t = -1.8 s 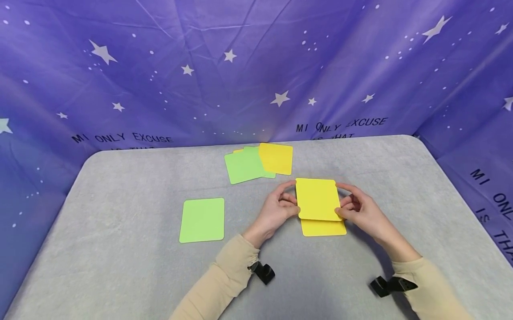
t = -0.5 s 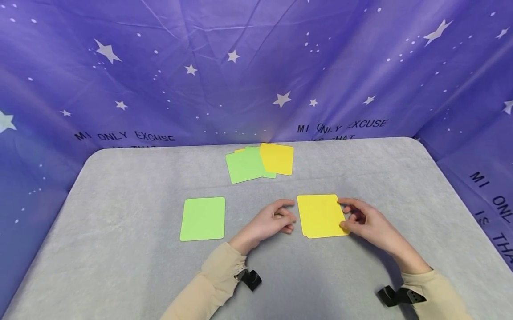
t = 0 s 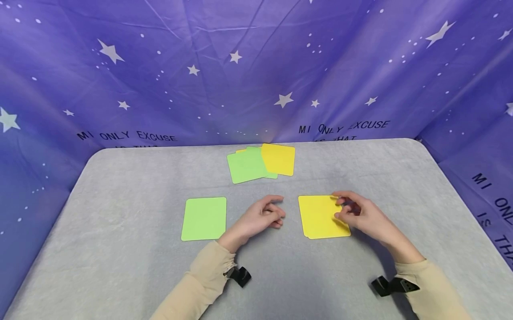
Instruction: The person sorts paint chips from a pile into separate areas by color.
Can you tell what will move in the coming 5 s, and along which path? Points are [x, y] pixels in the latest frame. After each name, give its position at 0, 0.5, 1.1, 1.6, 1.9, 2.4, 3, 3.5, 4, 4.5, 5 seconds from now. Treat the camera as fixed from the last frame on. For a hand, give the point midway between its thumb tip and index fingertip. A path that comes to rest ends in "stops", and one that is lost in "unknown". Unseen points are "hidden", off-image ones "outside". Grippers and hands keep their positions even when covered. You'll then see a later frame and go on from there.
green paint chip: [247, 166] [247, 166] [247, 166] [247, 166] [247, 166] [247, 167] [255, 169] [260, 176] [261, 188] [259, 195] [250, 201]
left hand: [286, 207] [267, 199] [236, 180] [224, 167] [224, 165] [227, 167] [234, 171] [239, 179] [240, 190] [238, 196] [231, 201]
right hand: [338, 206] [327, 192] [301, 177] [289, 164] [281, 159] [273, 159] [279, 163] [282, 174] [283, 185] [280, 191] [272, 195]

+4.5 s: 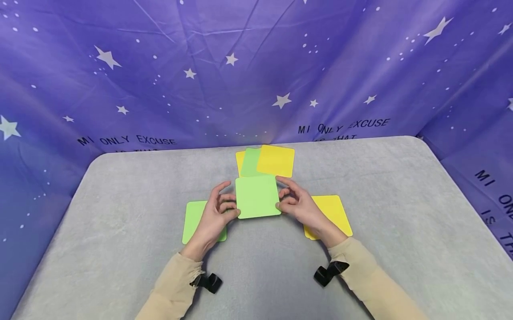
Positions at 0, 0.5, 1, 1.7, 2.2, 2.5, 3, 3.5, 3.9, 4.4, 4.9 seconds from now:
green paint chip: [258, 196] [249, 203] [237, 210] [213, 220] [203, 225] [205, 226] [211, 227] stops
left hand: [238, 197] [231, 203] [217, 211] [194, 219] [188, 221] [186, 222] [186, 219] [199, 216] [216, 210] [240, 190] [252, 169]
right hand: [280, 192] [272, 197] [260, 206] [240, 216] [231, 218] [231, 218] [239, 213] [256, 205] [274, 193] [293, 182] [305, 169]

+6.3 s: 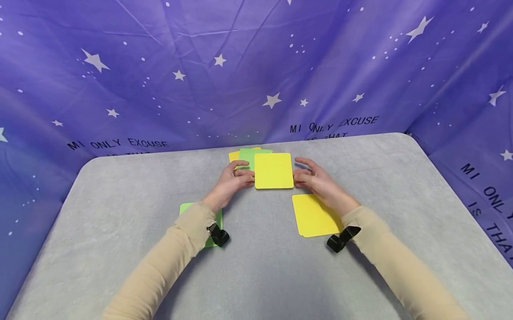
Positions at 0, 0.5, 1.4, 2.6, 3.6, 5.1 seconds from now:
yellow paint chip: [274, 171] [275, 178] [286, 188] [310, 207] [317, 214] [317, 214]
left hand: [254, 171] [258, 177] [269, 185] [294, 206] [289, 209] [249, 179]
right hand: [299, 168] [298, 174] [309, 184] [332, 203] [348, 207] [309, 176]

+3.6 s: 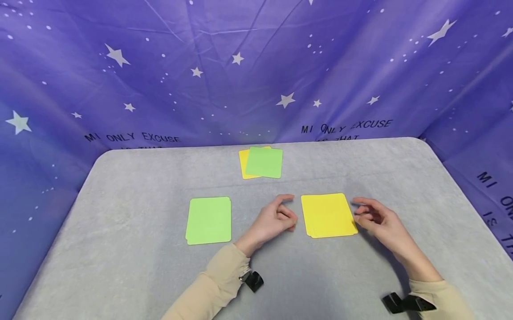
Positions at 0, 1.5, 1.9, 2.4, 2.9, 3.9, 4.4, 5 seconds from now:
green paint chip: [265, 163] [265, 163] [265, 163] [265, 163] [265, 163] [273, 167] [274, 177] [268, 188]
left hand: [299, 209] [260, 178] [249, 168] [247, 161] [247, 159] [248, 167] [250, 175] [246, 183]
right hand: [359, 210] [320, 177] [312, 172] [300, 164] [295, 160] [300, 165] [297, 174] [291, 182]

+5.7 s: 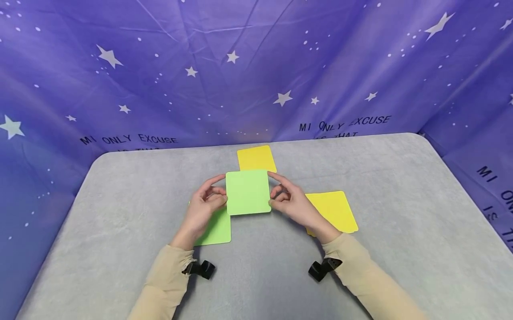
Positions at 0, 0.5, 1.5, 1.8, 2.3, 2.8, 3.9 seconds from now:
green paint chip: [248, 192] [232, 199] [213, 213] [209, 215] [203, 216] stops
left hand: [229, 187] [213, 195] [195, 213] [191, 215] [173, 215] [190, 202] [237, 169]
right hand: [271, 189] [257, 197] [237, 208] [234, 211] [241, 212] [256, 201] [284, 163]

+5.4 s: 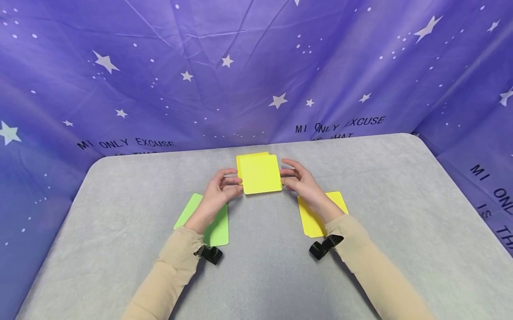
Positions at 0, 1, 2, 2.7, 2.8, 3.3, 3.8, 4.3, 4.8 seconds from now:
yellow paint chip: [261, 174] [286, 189] [313, 195] [326, 213] stops
left hand: [243, 181] [267, 189] [295, 193] [301, 204] [297, 204] [282, 201] [264, 191] [248, 180] [236, 172]
right hand: [286, 170] [308, 186] [337, 192] [355, 200] [356, 200] [343, 194] [321, 185] [302, 174] [289, 165]

